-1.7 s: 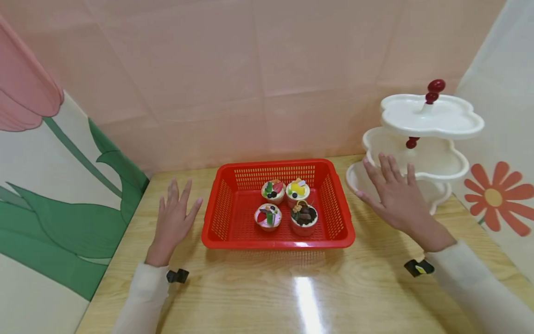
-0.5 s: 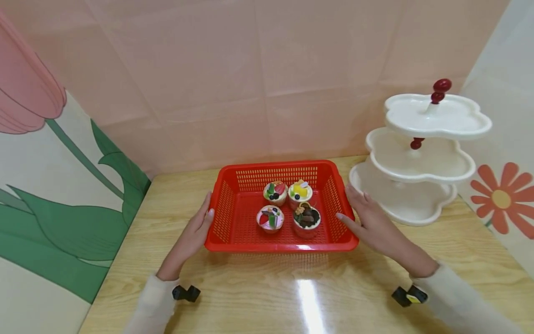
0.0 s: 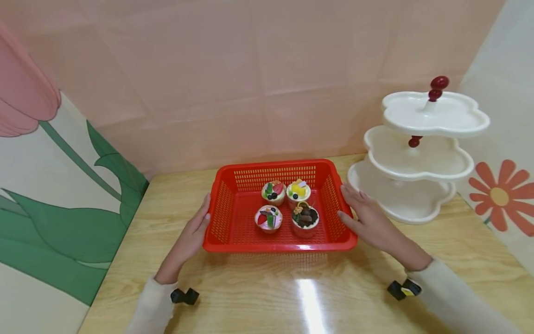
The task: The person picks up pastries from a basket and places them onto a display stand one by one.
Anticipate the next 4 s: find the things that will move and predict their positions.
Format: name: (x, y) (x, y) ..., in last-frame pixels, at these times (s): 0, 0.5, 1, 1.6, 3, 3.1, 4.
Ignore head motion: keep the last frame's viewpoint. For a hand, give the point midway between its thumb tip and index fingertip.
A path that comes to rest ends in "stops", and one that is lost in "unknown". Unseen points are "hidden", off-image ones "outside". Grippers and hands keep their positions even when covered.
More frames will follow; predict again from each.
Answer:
right hand: (349, 200) (350, 198) (351, 197) (346, 200) (317, 221) (317, 220) (314, 213)

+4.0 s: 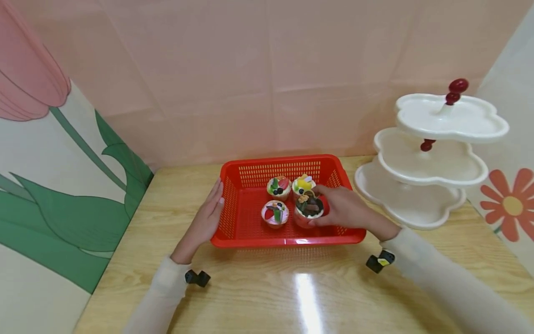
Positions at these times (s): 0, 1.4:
chocolate-topped cup pastry: (309, 210) (334, 191)
right hand: (321, 208) (344, 191)

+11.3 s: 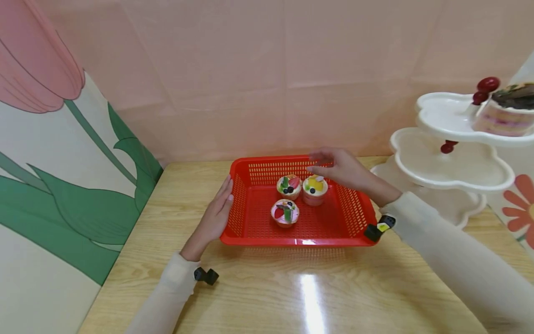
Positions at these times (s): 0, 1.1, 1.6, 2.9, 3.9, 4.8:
yellow fruit-topped cup pastry: (315, 190) (315, 190) (313, 189) (313, 191) (312, 182) (313, 178)
right hand: (318, 163) (318, 170) (319, 180) (323, 190) (321, 179) (322, 174)

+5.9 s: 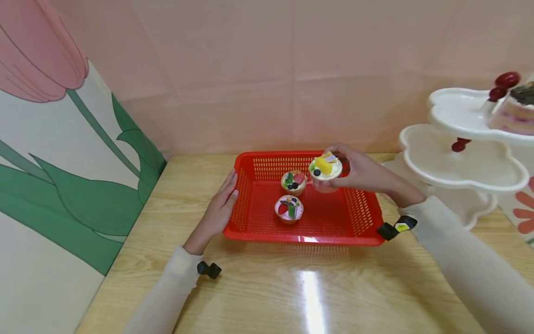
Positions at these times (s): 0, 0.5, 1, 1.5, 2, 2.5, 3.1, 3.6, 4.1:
yellow fruit-topped cup pastry: (325, 173) (341, 171) (360, 164) (383, 161) (412, 144) (432, 129) (460, 106) (465, 102) hidden
right hand: (333, 171) (350, 168) (369, 162) (393, 160) (423, 144) (444, 126) (474, 104) (482, 96) unknown

